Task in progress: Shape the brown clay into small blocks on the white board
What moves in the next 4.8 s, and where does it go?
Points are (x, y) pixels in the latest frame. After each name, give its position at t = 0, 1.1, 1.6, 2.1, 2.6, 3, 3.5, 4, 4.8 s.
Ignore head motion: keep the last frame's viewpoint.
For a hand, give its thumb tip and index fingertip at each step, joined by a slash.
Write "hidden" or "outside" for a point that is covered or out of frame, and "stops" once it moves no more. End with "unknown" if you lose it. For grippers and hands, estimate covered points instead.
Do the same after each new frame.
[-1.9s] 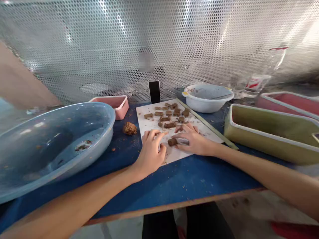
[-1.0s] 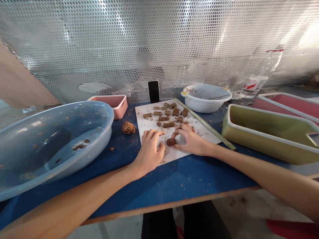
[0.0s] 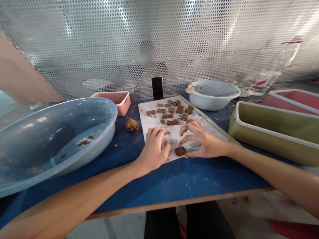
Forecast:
flat square brown clay block: (180, 151) (177, 144) (177, 144) (177, 144) (177, 144) (177, 143) (180, 147) (184, 152) (178, 143)
left hand: (165, 142)/(170, 136) (168, 147)/(176, 144) (165, 144)/(174, 139) (163, 143)/(172, 138) (161, 141)/(166, 131) (161, 141)/(164, 131) (161, 142)/(165, 131) (162, 142)/(166, 131) (164, 142)/(171, 140)
right hand: (184, 155)/(181, 147) (186, 144)/(179, 143) (187, 152)/(175, 149) (184, 151)/(172, 146) (183, 151)/(173, 144) (178, 147)/(176, 143) (181, 152)/(182, 144) (186, 156)/(181, 149) (186, 142)/(184, 142)

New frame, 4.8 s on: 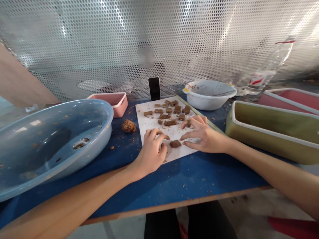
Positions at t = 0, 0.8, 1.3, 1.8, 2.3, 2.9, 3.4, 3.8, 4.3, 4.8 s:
left hand: (161, 143)/(168, 141) (162, 143)/(169, 140) (135, 128)/(135, 126) (133, 127)/(133, 128) (134, 125)/(134, 123) (136, 123)/(133, 119) stops
right hand: (183, 142)/(182, 142) (187, 127)/(181, 122) (187, 128)/(180, 123) (189, 124)/(182, 120) (191, 120)/(186, 118) (186, 125)/(186, 118) stops

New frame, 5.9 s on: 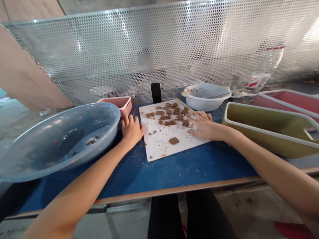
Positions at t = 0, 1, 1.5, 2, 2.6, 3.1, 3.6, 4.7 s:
left hand: (141, 124)/(137, 119) (135, 123)/(133, 120) (136, 123)/(134, 121) (161, 117)/(161, 114) (179, 119)/(183, 114) (177, 119)/(182, 114) (179, 119)/(183, 114) (186, 110)/(186, 106)
right hand: (188, 131)/(184, 118) (209, 108)/(207, 103) unknown

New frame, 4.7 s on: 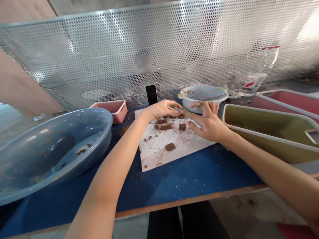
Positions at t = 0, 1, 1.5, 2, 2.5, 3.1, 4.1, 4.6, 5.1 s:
left hand: (183, 115)/(183, 110) (183, 117)/(185, 112) (184, 116)/(186, 112) (182, 115)/(185, 111) (181, 117)/(185, 109) (181, 121)/(187, 113) (185, 132)/(189, 123) (184, 132)/(187, 124) (186, 131)/(186, 124)
right hand: (190, 121)/(180, 110) (189, 120)/(183, 115) (191, 121)/(182, 114) (196, 115)/(189, 108) (196, 113)/(189, 105) (192, 114)/(188, 114) (181, 129)/(180, 131) stops

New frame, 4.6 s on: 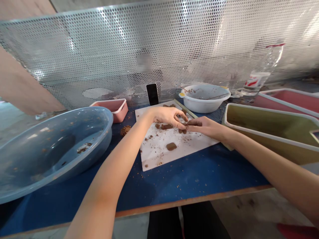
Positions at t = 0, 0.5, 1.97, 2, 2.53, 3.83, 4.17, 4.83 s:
left hand: (186, 131)/(188, 123) (188, 130)/(187, 123) (183, 117)/(180, 116) (182, 114)/(179, 114) (172, 100)/(171, 103) (171, 99)/(169, 103) stops
right hand: (183, 128)/(180, 132) (182, 129)/(182, 132) (183, 127)/(184, 128) (183, 126)/(185, 126) (177, 120)/(180, 119) (183, 116)/(180, 115) (183, 121)/(179, 120) (182, 125)/(175, 123)

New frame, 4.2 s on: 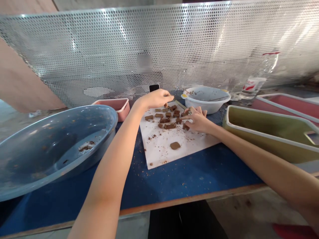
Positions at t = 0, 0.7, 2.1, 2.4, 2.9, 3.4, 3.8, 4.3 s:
left hand: (175, 99)/(172, 103) (175, 99)/(171, 104) (168, 104)/(170, 106) (156, 122)/(160, 122) (154, 127)/(160, 123) (155, 126)/(161, 124) (155, 128)/(160, 126) (156, 128)/(161, 127)

